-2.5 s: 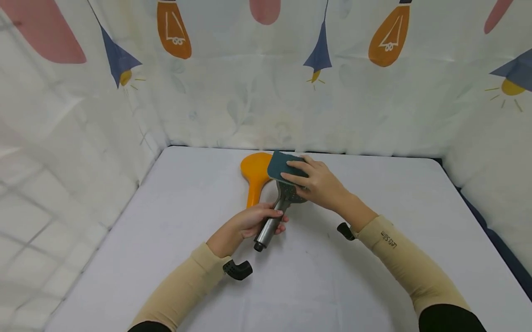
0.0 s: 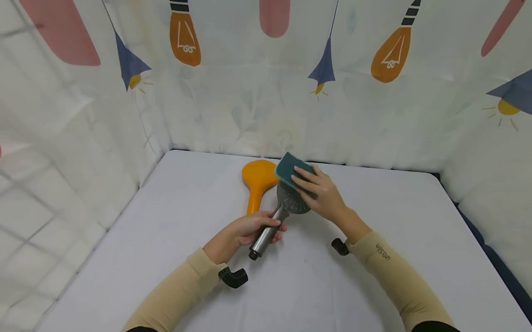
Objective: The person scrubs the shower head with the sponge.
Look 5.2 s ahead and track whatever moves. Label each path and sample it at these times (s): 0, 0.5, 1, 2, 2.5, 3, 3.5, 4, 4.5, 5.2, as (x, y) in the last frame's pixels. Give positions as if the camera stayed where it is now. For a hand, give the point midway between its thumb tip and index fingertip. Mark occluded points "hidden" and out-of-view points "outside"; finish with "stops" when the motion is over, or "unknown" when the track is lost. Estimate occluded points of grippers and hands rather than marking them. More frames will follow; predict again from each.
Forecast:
gray metal shower head: (283, 210) (282, 210) (277, 208) (274, 201) (282, 208) (281, 203) (284, 209) (287, 208) (276, 189) (278, 191)
green two-layer sponge: (293, 172) (299, 168) (281, 187) (297, 175) (292, 164) (304, 158) (300, 161) (285, 160) (305, 155) (310, 165)
left hand: (276, 221) (275, 220) (270, 216) (267, 213) (275, 218) (274, 215) (276, 219) (282, 214) (270, 201) (274, 200)
right hand: (286, 187) (292, 183) (278, 202) (295, 190) (283, 178) (297, 161) (292, 170) (277, 166) (298, 161) (304, 169)

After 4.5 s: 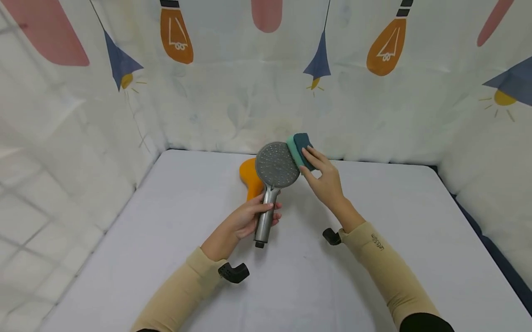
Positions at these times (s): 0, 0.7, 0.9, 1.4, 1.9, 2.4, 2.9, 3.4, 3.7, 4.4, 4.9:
gray metal shower head: (273, 187) (275, 189) (270, 185) (272, 190) (274, 189) (275, 196) (272, 198) (270, 195) (271, 193) (269, 181) (264, 181)
green two-layer sponge: (302, 152) (306, 162) (301, 173) (305, 172) (299, 174) (288, 180) (289, 185) (306, 180) (308, 179) (304, 175) (304, 182)
left hand: (268, 199) (271, 198) (268, 194) (268, 199) (271, 199) (273, 201) (269, 206) (267, 205) (269, 206) (271, 190) (265, 186)
right hand: (295, 158) (300, 166) (298, 174) (301, 173) (289, 185) (287, 196) (289, 203) (304, 197) (305, 195) (301, 192) (302, 197)

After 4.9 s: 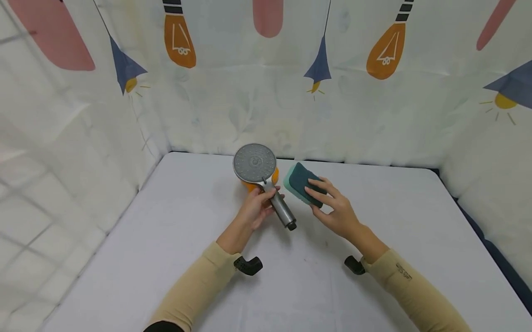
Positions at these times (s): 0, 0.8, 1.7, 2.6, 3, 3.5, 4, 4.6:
gray metal shower head: (265, 183) (263, 181) (267, 183) (257, 182) (257, 184) (252, 184) (250, 183) (243, 186)
green two-layer sponge: (304, 184) (296, 199) (294, 191) (300, 192) (287, 198) (277, 195) (289, 199) (293, 203)
left hand: (266, 188) (256, 177) (255, 178) (242, 177) (240, 179) (240, 179) (237, 178) (230, 180)
right hand: (302, 199) (293, 217) (291, 209) (297, 208) (286, 215) (274, 213) (285, 217) (290, 220)

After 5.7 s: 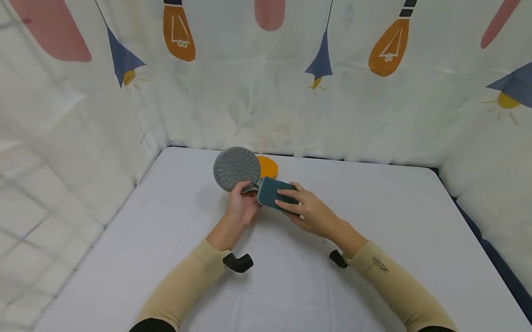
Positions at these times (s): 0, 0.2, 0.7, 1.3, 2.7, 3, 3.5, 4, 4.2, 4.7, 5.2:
gray metal shower head: (254, 184) (246, 180) (257, 183) (260, 184) (259, 185) (251, 185) (248, 184) (250, 186) (249, 183) (257, 178) (259, 174)
green two-layer sponge: (278, 195) (289, 198) (280, 189) (288, 196) (290, 188) (293, 184) (282, 184) (277, 190) (289, 184) (296, 188) (298, 189)
right hand: (275, 212) (286, 217) (276, 207) (284, 214) (283, 205) (283, 198) (276, 199) (272, 205) (283, 201) (290, 206) (293, 206)

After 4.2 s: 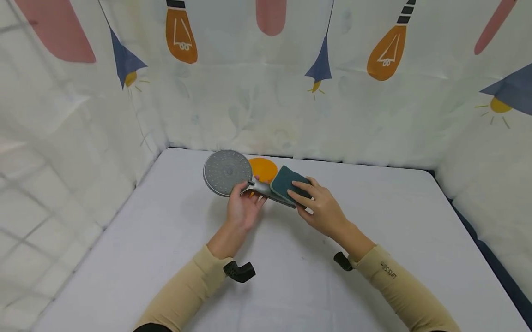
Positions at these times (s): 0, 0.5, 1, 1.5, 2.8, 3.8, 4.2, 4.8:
gray metal shower head: (250, 184) (258, 179) (260, 175) (254, 174) (259, 177) (261, 178) (262, 175) (257, 176)
green two-layer sponge: (290, 185) (296, 189) (298, 190) (302, 194) (301, 198) (305, 197) (294, 193) (286, 191)
left hand: (241, 181) (248, 178) (248, 174) (247, 174) (251, 172) (248, 173) (248, 173) (243, 173)
right hand: (283, 202) (291, 207) (294, 207) (300, 208) (299, 214) (301, 214) (289, 212) (283, 210)

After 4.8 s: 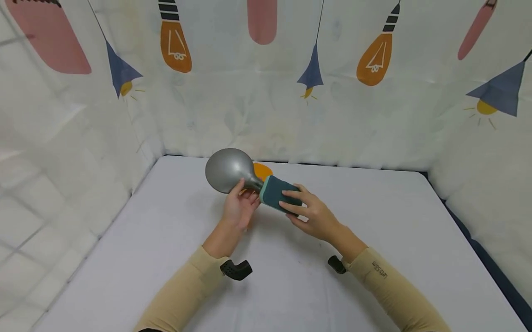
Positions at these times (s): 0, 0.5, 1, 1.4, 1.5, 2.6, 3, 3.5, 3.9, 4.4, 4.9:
gray metal shower head: (251, 181) (250, 183) (256, 183) (241, 184) (238, 186) (251, 181) (250, 181) (249, 178) (247, 181) stops
green two-layer sponge: (280, 195) (274, 194) (281, 194) (284, 196) (291, 195) (286, 188) (286, 191) (278, 195) (283, 198) (283, 197) (273, 196)
left hand: (238, 178) (239, 183) (245, 181) (228, 182) (222, 182) (234, 176) (237, 175) (236, 174) (236, 177) stops
right hand: (278, 213) (271, 214) (278, 212) (281, 211) (287, 211) (286, 188) (285, 194) (275, 211) (278, 212) (281, 211) (271, 211)

